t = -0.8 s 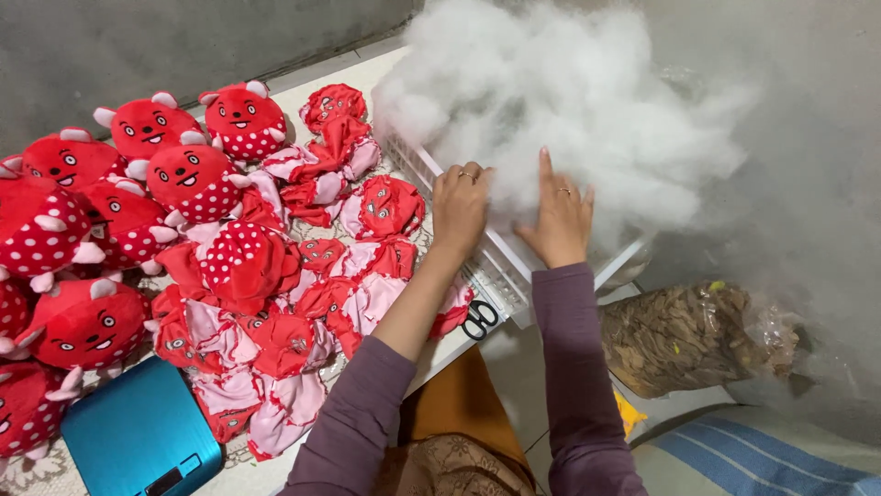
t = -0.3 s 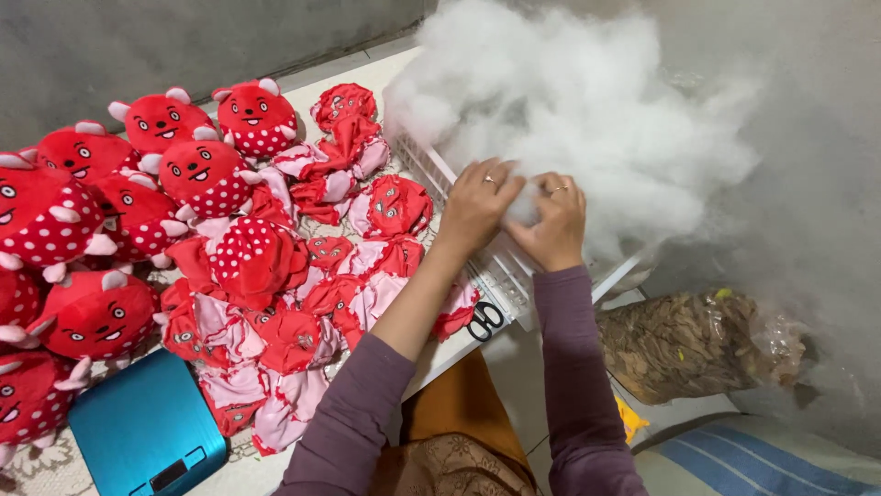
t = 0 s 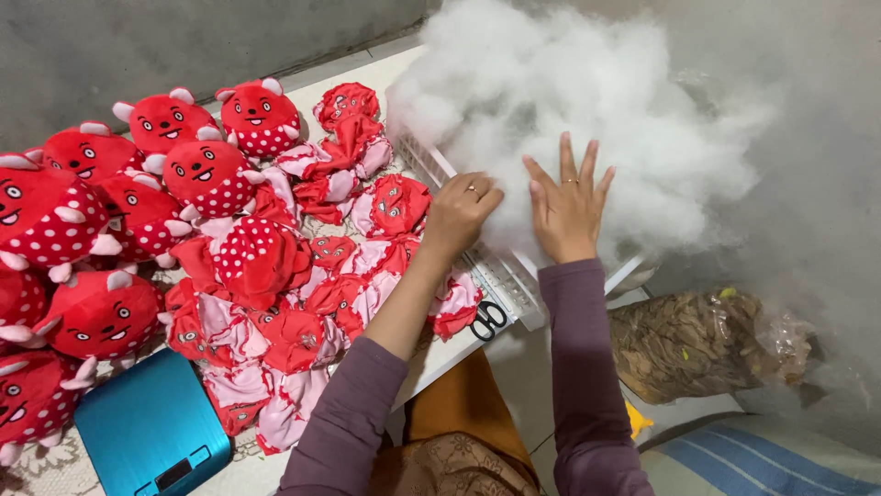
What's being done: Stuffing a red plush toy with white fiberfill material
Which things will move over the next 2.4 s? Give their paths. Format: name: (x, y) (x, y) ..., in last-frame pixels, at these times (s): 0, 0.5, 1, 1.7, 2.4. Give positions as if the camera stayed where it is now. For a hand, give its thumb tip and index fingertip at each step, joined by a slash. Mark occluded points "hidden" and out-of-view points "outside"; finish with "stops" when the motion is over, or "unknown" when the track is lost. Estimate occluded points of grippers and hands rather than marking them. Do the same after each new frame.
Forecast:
left hand: (497, 192)/(497, 197) (528, 282)/(555, 183) (505, 204)/(511, 205) (492, 194)/(498, 196) (472, 199)/(480, 189)
right hand: (536, 181)/(527, 161) (556, 221)/(544, 200) (522, 242)/(532, 169) (517, 244)/(516, 168) (546, 226)/(550, 174)

